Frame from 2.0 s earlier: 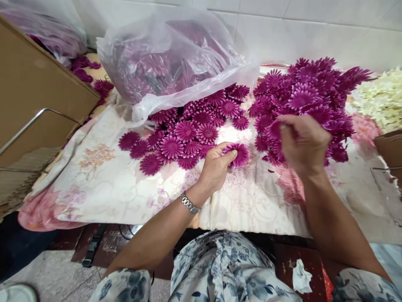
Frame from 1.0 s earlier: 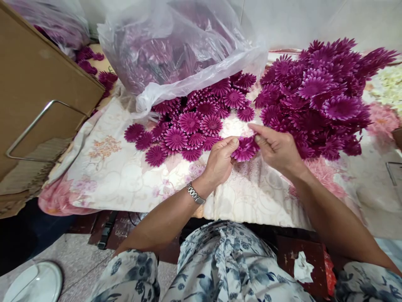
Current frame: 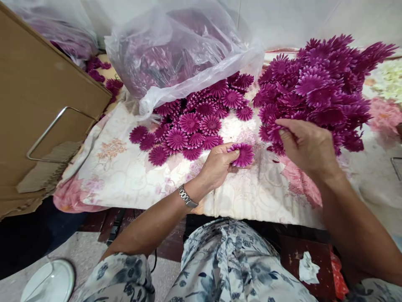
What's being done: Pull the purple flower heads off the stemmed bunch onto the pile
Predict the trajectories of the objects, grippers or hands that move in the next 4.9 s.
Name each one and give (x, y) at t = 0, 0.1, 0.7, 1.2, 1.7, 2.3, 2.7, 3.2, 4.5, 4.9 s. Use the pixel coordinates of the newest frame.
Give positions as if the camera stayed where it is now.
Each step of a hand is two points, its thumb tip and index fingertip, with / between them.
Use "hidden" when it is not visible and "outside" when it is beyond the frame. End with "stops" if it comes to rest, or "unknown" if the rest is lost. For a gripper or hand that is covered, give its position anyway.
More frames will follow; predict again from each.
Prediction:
left hand: (247, 152)/(247, 151) (245, 156)/(246, 153) (251, 157)/(253, 154) (246, 150)/(248, 150) (253, 153)/(252, 153) (249, 151)/(248, 150) (252, 152)/(251, 153) (244, 146)/(242, 149) (252, 163)/(257, 152) (251, 158)/(250, 154)
right hand: (282, 132)/(276, 122) (290, 129)/(291, 115) (254, 152)/(245, 146) (288, 130)/(287, 120) (250, 152)/(246, 152) (277, 136)/(277, 124) (254, 150)/(245, 145) (266, 140)/(267, 140) (247, 158)/(250, 149) (255, 153)/(247, 149)

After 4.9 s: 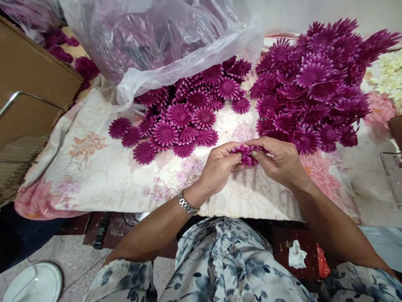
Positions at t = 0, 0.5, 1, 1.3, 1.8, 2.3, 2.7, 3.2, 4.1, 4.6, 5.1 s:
stack of purple flower heads: (246, 155) (245, 151) (249, 157) (247, 155) (252, 162) (252, 163) (230, 138) (232, 139) (250, 150) (319, 67) hidden
purple flower head: hidden hidden hidden hidden hidden hidden (247, 169) (248, 175) (257, 159) hidden hidden
left hand: (250, 156)/(248, 152) (246, 152)/(246, 148) (250, 156)/(253, 151) (244, 152)/(248, 150) (241, 151)/(245, 147) (251, 147)/(243, 154) (226, 132)/(220, 144) (226, 132)/(222, 144) (242, 146)/(241, 149) (238, 144)/(241, 145) (242, 177)/(249, 184)
right hand: (253, 150)/(244, 146) (315, 119)/(319, 100) (253, 150)/(243, 144) (260, 146)/(248, 134) (260, 143)/(258, 139) (252, 148)/(250, 145) (250, 166)/(241, 154) (245, 175)/(234, 172) (254, 151)/(254, 154) (325, 70)/(318, 68) (224, 129)/(223, 129)

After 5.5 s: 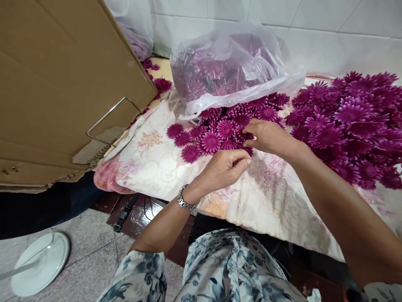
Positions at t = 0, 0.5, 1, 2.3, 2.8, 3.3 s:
stack of purple flower heads: (246, 136) (247, 140) (258, 163) (277, 172) (279, 180) (277, 175)
left hand: (249, 161)/(251, 169) (243, 143)/(250, 146) (258, 155)/(267, 150) (278, 159)/(289, 162) (273, 163)/(296, 172) (267, 158)/(287, 166)
right hand: (245, 140)/(243, 134) (263, 150)/(257, 144) (353, 216)/(360, 201) outside (275, 201)/(274, 179) (269, 200)/(271, 174)

